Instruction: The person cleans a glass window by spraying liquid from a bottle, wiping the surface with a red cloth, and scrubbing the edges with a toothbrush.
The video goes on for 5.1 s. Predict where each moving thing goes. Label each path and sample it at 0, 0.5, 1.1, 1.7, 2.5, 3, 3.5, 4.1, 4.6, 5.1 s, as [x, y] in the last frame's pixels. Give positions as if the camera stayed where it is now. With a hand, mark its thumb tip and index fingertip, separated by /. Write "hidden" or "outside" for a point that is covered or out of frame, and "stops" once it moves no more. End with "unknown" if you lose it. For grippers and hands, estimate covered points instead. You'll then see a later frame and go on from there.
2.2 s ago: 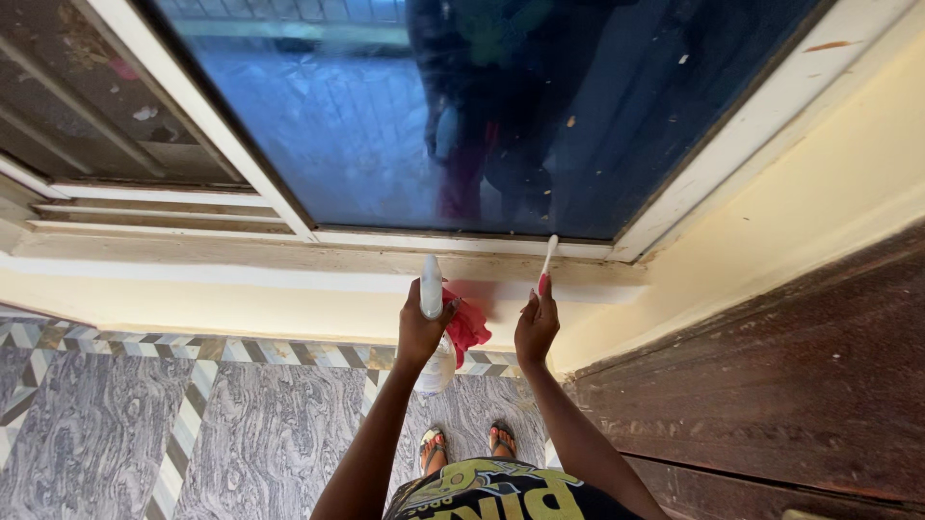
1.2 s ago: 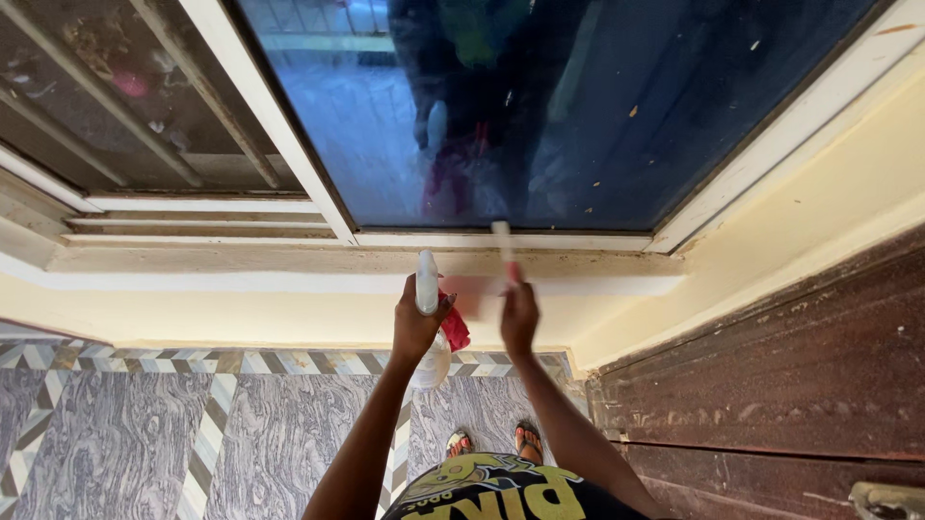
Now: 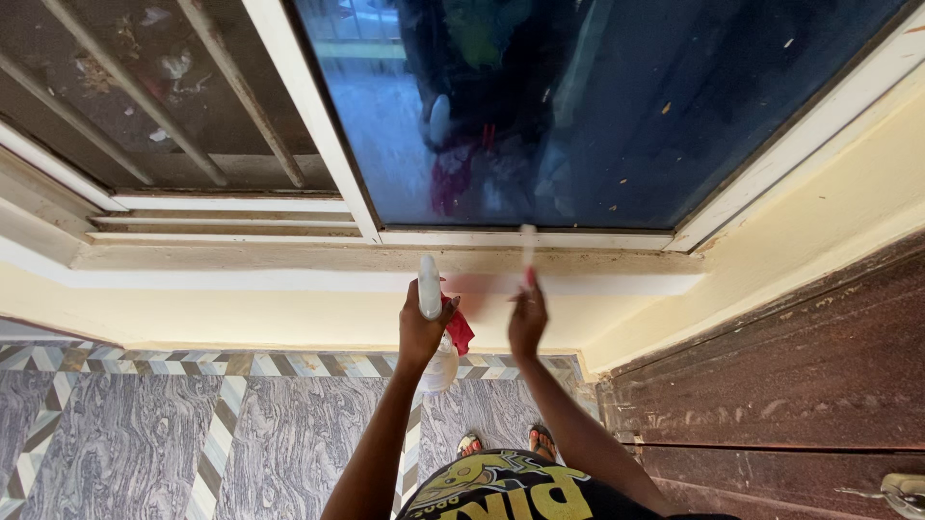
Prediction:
clear spray bottle: [432, 321] [429, 326] [406, 331] [418, 330] [418, 333] [420, 333] [434, 325] [435, 322] [447, 319] [453, 322]
red cloth: [458, 331] [456, 333] [434, 335] [448, 336] [445, 336] [448, 339] [461, 331] [462, 331] [473, 328] [479, 331]
pink and white toothbrush: [529, 260] [456, 255] [439, 247] [422, 246] [425, 249] [425, 249] [481, 257] [536, 255] [496, 249] [500, 255]
left hand: [456, 299]/[438, 280] [452, 305]/[433, 288] [427, 307]/[405, 291] [439, 306]/[416, 291] [440, 308]/[418, 294] [443, 309]/[421, 294] [459, 303]/[439, 285] [458, 300]/[440, 282] [471, 300]/[454, 282] [477, 302]/[460, 283]
right hand: [521, 291]/[528, 267] [470, 282]/[468, 256] [458, 273]/[451, 246] [440, 263]/[432, 242] [443, 264]/[430, 264] [441, 268]/[433, 246] [494, 279]/[492, 255] [544, 279]/[545, 258] [510, 272]/[510, 250] [510, 284]/[513, 259]

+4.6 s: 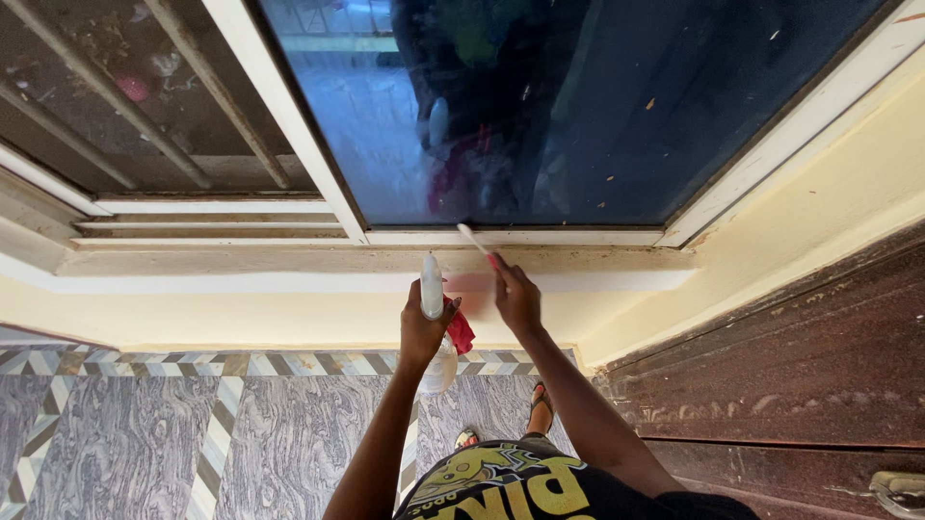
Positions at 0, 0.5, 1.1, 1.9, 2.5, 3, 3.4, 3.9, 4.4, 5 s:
clear spray bottle: [434, 321] [440, 323] [446, 320] [454, 319] [457, 321] [462, 321] [462, 322] [468, 326] [469, 320] [459, 322]
red cloth: [460, 329] [466, 331] [471, 331] [479, 331] [483, 335] [487, 333] [488, 334] [492, 336] [495, 336] [486, 332]
pink and white toothbrush: [483, 250] [487, 256] [565, 256] [595, 256] [564, 253] [545, 254] [624, 251] [650, 247] [534, 253] [601, 252]
left hand: [458, 301]/[440, 283] [464, 303]/[446, 284] [471, 301]/[454, 282] [480, 303]/[464, 282] [485, 305]/[468, 283] [489, 305]/[472, 283] [489, 306]/[473, 284] [494, 310]/[479, 287] [497, 304]/[479, 284] [485, 305]/[467, 285]
right hand: [497, 272]/[497, 251] [498, 284]/[499, 260] [570, 283]/[576, 262] [598, 280]/[604, 262] [572, 278]/[577, 257] [556, 278]/[562, 256] [628, 273]/[631, 256] [647, 268]/[657, 253] [539, 277]/[543, 255] [589, 278]/[597, 265]

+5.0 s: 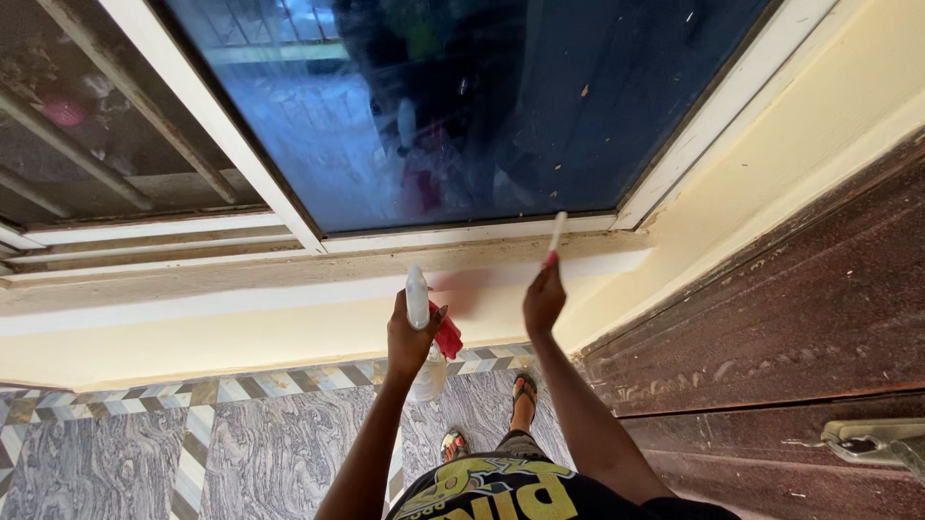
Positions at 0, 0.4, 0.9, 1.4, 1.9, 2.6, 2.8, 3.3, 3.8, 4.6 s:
clear spray bottle: [419, 329] [422, 322] [432, 319] [429, 319] [429, 319] [465, 307] [474, 301] [483, 301] [482, 303] [485, 308]
red cloth: [447, 337] [447, 334] [463, 322] [455, 328] [457, 325] [492, 319] [507, 304] [508, 312] [507, 310] [507, 319]
pink and white toothbrush: [555, 244] [518, 247] [592, 247] [565, 236] [581, 231] [595, 231] [603, 243] [614, 195] [643, 160] [608, 230]
left hand: [443, 309]/[424, 291] [446, 304]/[428, 285] [457, 302]/[439, 282] [455, 301]/[437, 281] [455, 303]/[437, 282] [491, 289]/[474, 268] [498, 286]/[480, 263] [509, 286]/[491, 265] stops
right hand: [546, 270]/[553, 257] [520, 274]/[524, 254] [592, 269]/[601, 253] [565, 261]/[565, 256] [579, 258]/[582, 245] [593, 254]/[586, 254] [598, 266]/[592, 262] [611, 221]/[606, 215] [633, 190]/[625, 189] [603, 253]/[599, 250]

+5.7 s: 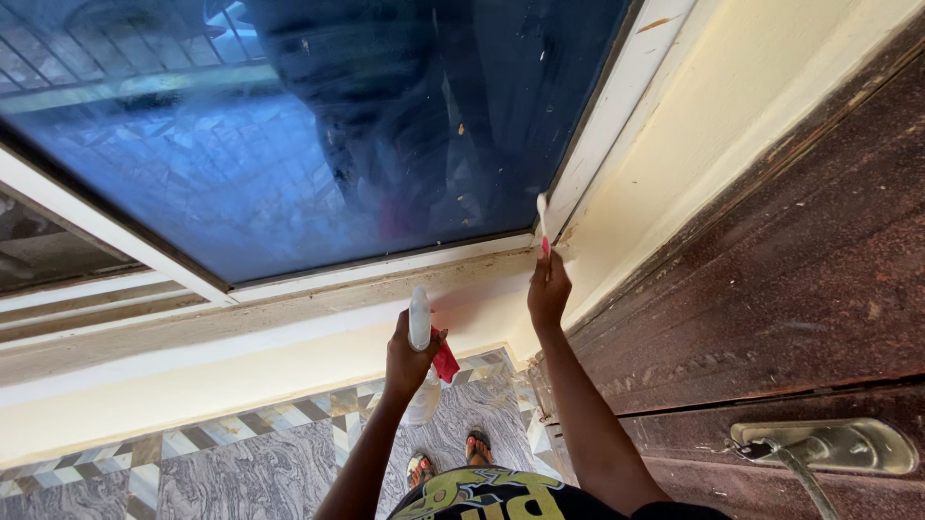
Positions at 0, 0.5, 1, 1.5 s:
clear spray bottle: [421, 351] [380, 375] [292, 393] [234, 416]
red cloth: [444, 361] [412, 371] [325, 390] [267, 415]
pink and white toothbrush: [543, 228] [418, 283] [272, 268] [270, 276]
left hand: [445, 333]/[426, 310] [401, 348]/[379, 332] [313, 359]/[286, 346] [257, 382]/[230, 366]
right hand: [542, 253]/[535, 258] [429, 302]/[435, 294] [299, 293]/[291, 273] [282, 311]/[283, 285]

